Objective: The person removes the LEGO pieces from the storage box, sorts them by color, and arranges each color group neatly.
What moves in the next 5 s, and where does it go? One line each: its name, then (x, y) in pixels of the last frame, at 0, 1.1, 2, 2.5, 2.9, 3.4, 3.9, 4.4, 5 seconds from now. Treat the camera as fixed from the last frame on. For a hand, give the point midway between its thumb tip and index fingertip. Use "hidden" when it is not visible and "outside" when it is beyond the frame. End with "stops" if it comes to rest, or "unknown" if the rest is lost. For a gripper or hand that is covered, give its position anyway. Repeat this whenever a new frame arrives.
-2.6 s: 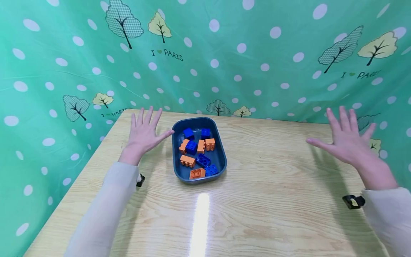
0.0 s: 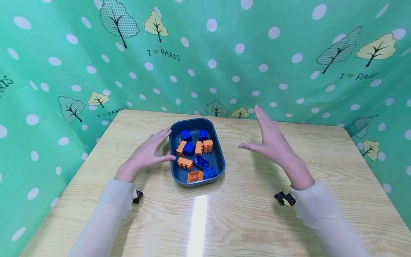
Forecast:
blue LEGO brick: (189, 149) (189, 149) (189, 149) (189, 149) (188, 146) (188, 147) (189, 147) (190, 143) (202, 131)
right hand: (245, 126) (196, 135) (190, 143) stops

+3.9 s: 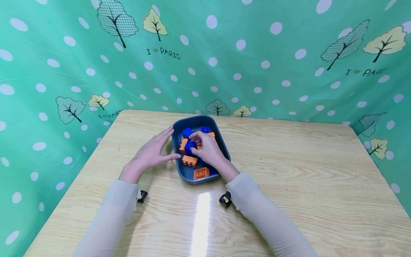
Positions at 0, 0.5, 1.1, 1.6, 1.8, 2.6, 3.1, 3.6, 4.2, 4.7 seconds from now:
blue LEGO brick: (190, 148) (191, 144) (204, 131) (231, 120) (242, 119) (256, 130) (256, 133) stops
right hand: (187, 144) (189, 140) (202, 127) (232, 116) (243, 115) (258, 126) (259, 129) (260, 127) (251, 120) (228, 126)

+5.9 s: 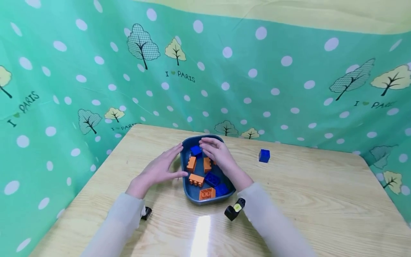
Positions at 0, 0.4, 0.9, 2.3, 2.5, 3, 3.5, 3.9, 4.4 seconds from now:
blue LEGO brick: (196, 151) (196, 151) (195, 153) (192, 149) (198, 143) (231, 132) (264, 134) (277, 150) (275, 157)
right hand: (199, 142) (197, 140) (193, 147) (190, 145) (197, 140) (230, 130) (266, 132) (279, 148) (278, 157)

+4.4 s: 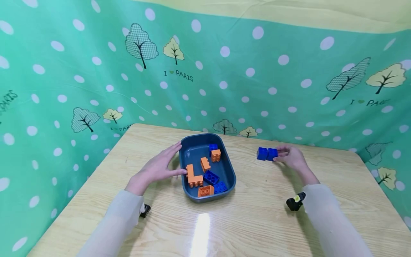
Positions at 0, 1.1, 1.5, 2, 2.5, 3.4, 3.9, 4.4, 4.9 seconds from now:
blue LEGO brick: (211, 178) (211, 178) (211, 178) (207, 179) (206, 179) (208, 183) (208, 182) (210, 167) (247, 144)
right hand: (274, 154) (239, 142) (202, 161) (200, 165) (201, 166) (205, 185) (204, 183) (207, 166) (246, 145)

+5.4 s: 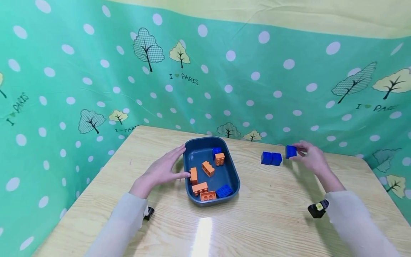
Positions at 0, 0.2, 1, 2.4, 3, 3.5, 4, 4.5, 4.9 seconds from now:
blue LEGO brick: (291, 151) (289, 158) (283, 163) stops
blue LEGO brick: (217, 151) (217, 151) (217, 151) (217, 151) (217, 151) (217, 151) (215, 154) (208, 152) (204, 155)
right hand: (291, 152) (288, 159) (283, 164) (278, 150) (241, 145) (219, 135) (205, 140) (204, 151) (203, 154)

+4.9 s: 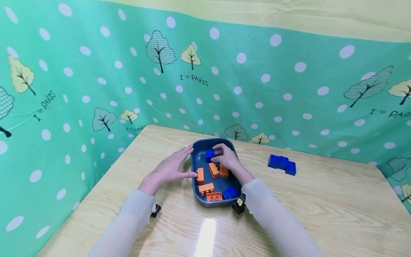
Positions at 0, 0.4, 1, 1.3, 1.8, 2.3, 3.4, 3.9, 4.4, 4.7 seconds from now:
blue LEGO brick: (211, 155) (210, 157) (213, 145) (232, 124) (288, 133) (307, 161) (304, 166) stops
right hand: (210, 154) (209, 157) (212, 144) (234, 123) (291, 131) (310, 160) (309, 153) (265, 155) (221, 171) (213, 180)

